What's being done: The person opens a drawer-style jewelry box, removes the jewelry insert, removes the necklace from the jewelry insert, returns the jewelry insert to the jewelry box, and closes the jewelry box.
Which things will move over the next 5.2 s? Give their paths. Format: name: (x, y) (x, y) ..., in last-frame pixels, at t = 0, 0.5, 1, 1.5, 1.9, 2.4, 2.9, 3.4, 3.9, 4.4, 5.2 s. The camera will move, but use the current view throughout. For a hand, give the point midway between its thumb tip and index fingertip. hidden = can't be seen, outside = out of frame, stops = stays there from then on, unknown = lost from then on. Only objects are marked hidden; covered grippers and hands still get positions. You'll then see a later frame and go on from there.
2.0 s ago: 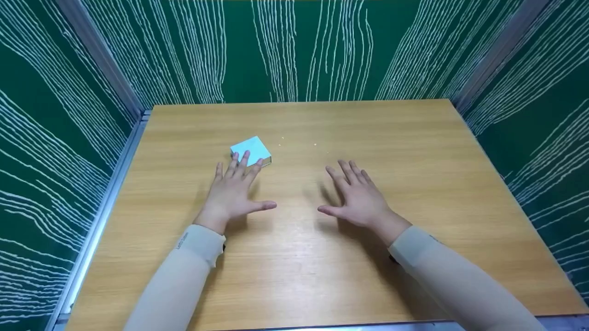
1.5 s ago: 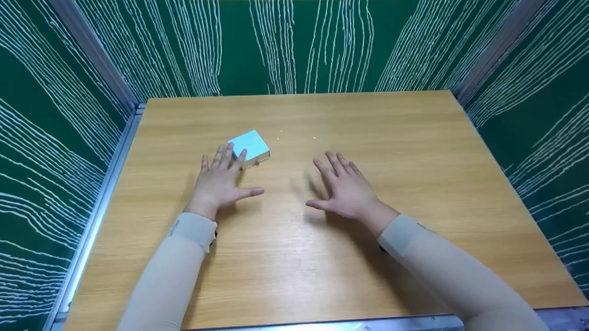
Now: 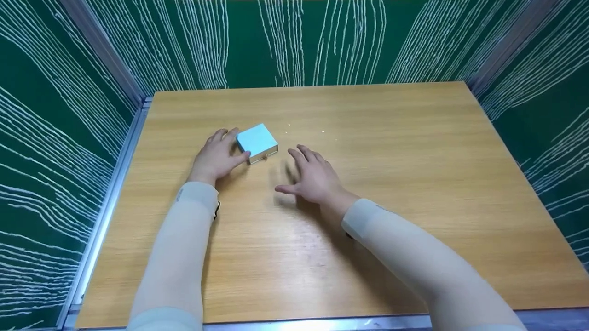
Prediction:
right hand: (294, 166) (286, 160) (283, 154) (278, 156) (274, 157) (274, 155) (275, 155) (275, 155) (276, 157) (278, 159) (280, 161)

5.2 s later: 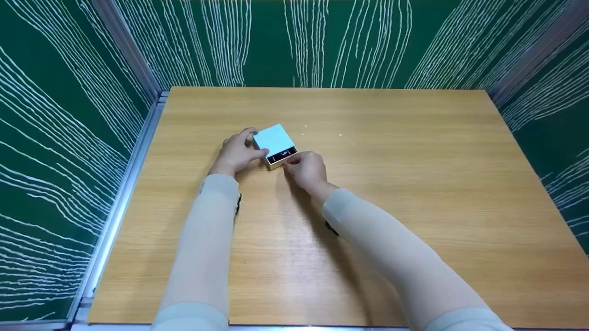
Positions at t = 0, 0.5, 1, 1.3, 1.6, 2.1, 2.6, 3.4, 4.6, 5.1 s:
right hand: (296, 163) (298, 164) (298, 166) (299, 167) (299, 168) (301, 170) (302, 173) (303, 173) (295, 165) (295, 165)

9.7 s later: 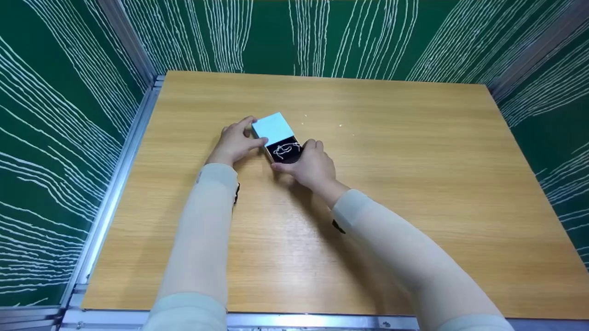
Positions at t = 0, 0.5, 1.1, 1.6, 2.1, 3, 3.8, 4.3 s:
black square jewelry insert: (285, 151) (287, 151) (288, 153) (294, 154) (304, 159) (313, 162) (319, 166) (322, 169)
silver chain necklace: (286, 150) (287, 150) (290, 151) (295, 153) (304, 158) (312, 161) (318, 165) (321, 168)
left hand: (274, 127) (273, 127) (273, 127) (274, 128) (275, 128) (274, 133) (274, 137) (297, 145)
right hand: (302, 156) (303, 157) (309, 161) (313, 160) (322, 164) (332, 169) (337, 173) (341, 176)

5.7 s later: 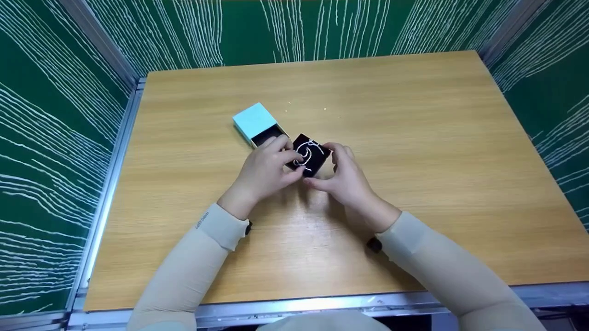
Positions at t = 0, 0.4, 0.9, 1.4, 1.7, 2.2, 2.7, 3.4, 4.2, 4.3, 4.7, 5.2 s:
black square jewelry insert: (307, 155) (307, 155) (306, 156) (304, 160) (303, 162) (302, 164) (302, 168) (300, 166) (296, 162) (296, 162) (293, 159) (290, 155)
silver chain necklace: (306, 154) (305, 153) (305, 155) (302, 159) (301, 161) (302, 163) (302, 165) (302, 165) (300, 162) (299, 162) (297, 159) (295, 156)
left hand: (313, 162) (312, 157) (306, 153) (312, 155) (312, 159) (311, 162) (312, 165) (307, 163) (303, 160) (302, 160) (300, 156) (298, 153)
right hand: (325, 162) (325, 162) (325, 162) (324, 165) (323, 166) (326, 154) (330, 154) (339, 152) (346, 151) (347, 151) (352, 156) (353, 162)

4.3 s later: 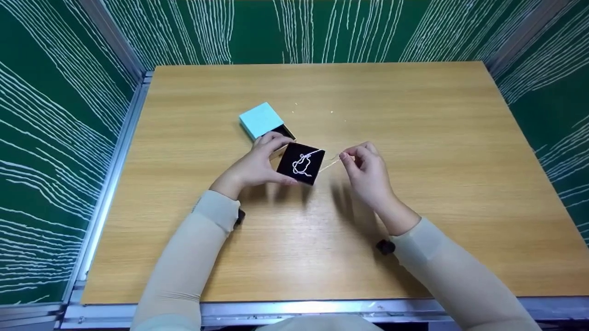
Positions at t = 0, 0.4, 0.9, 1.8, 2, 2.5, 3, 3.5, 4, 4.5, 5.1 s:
black square jewelry insert: (301, 164) (298, 160) (296, 156) (291, 154) (290, 154) (290, 154) (288, 153) stops
silver chain necklace: (305, 164) (303, 160) (301, 157) (312, 160) (314, 159) (316, 158) (330, 164) (365, 175) stops
left hand: (308, 162) (305, 158) (303, 155) (298, 153) (298, 152) (298, 151) (296, 151) stops
right hand: (353, 155) (358, 160) (359, 167) (369, 161) (372, 157) (373, 155) (384, 151) (394, 152) (391, 158) (387, 167) (383, 175)

